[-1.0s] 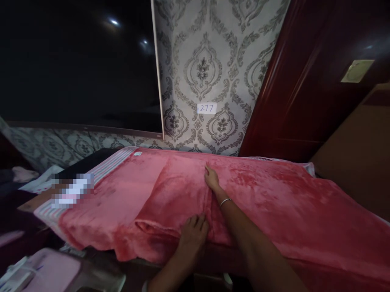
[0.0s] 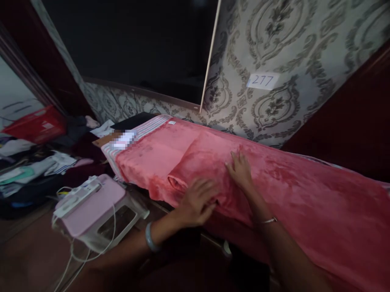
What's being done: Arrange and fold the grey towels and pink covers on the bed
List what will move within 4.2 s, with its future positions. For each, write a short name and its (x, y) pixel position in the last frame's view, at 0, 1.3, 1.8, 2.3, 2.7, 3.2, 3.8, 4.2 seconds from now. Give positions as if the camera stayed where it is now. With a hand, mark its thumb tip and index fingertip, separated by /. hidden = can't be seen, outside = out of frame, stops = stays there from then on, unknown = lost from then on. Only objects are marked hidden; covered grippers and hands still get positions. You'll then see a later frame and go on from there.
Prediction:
left hand: (210, 203)/(218, 190) (182, 161)/(186, 149) (197, 178)/(191, 164) (194, 177)/(191, 165) (200, 146)/(197, 138) (204, 149)/(201, 142) (210, 141)/(208, 135) (210, 145)/(208, 138)
right hand: (226, 163)/(231, 154) (219, 175)/(222, 165) unknown

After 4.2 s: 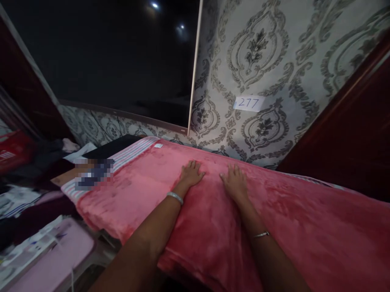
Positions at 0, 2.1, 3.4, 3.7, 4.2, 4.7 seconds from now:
pink plush blanket: (268, 223) (217, 199) (249, 234) (253, 238) (253, 242) (255, 238)
left hand: (204, 173)/(200, 164) (131, 178)/(133, 169) (179, 242)/(182, 222) (176, 242)/(181, 229) (172, 239)/(178, 231) (177, 206)/(183, 200)
right hand: (224, 176)/(231, 168) (198, 146)/(199, 139) (204, 270)/(199, 242) (204, 269)/(198, 241) (203, 269)/(198, 241) (200, 271)/(195, 240)

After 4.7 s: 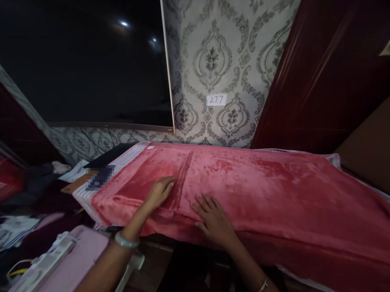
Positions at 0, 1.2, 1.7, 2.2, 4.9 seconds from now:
pink plush blanket: (225, 187) (216, 185) (210, 176) (210, 176) (209, 188)
left hand: (173, 183)/(177, 180) (187, 160)/(187, 156) (193, 156)/(192, 149) unknown
right hand: (196, 223)/(190, 205) (196, 224)/(189, 203) (196, 216)/(194, 198) (244, 197)/(243, 185) (311, 164)/(315, 167)

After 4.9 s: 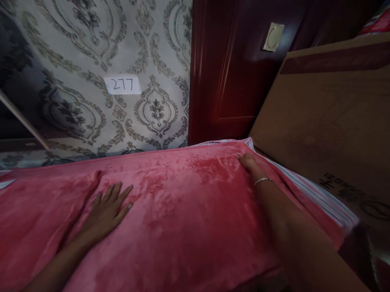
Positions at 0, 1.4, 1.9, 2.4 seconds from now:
left hand: (128, 205)/(130, 188) (132, 200)/(132, 185) (131, 201)/(132, 187) (122, 194)/(126, 190)
right hand: (237, 156)/(240, 158) (254, 177)/(258, 181) unknown

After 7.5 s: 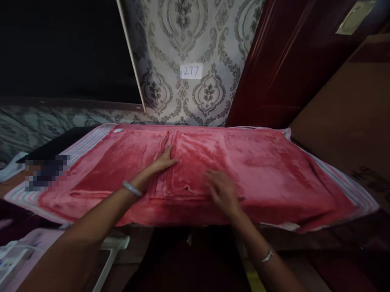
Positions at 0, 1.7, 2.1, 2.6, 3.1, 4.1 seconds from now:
right hand: (208, 184)/(202, 175) (239, 194)/(235, 177) (223, 166)/(224, 153) (215, 157)/(213, 150) (206, 145)/(208, 140) (208, 143)/(209, 139)

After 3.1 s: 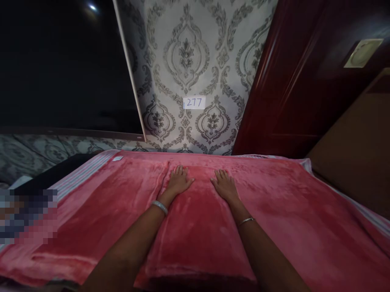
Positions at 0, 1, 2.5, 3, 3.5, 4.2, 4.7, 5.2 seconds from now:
pink plush blanket: (161, 211) (161, 211) (153, 229) (138, 252) (106, 212) (106, 220) (110, 212) (168, 239)
left hand: (193, 180)/(186, 170) (195, 210)/(189, 190) (145, 256)/(151, 232) outside/(181, 239) (131, 239)/(119, 221) (48, 235)/(59, 233) unknown
right hand: (212, 180)/(215, 172) (214, 178)/(216, 172) (253, 232)/(242, 219) (225, 191)/(227, 193) (99, 156)/(108, 155) (157, 207)/(160, 212) (132, 221)/(134, 212) (213, 182)/(210, 174)

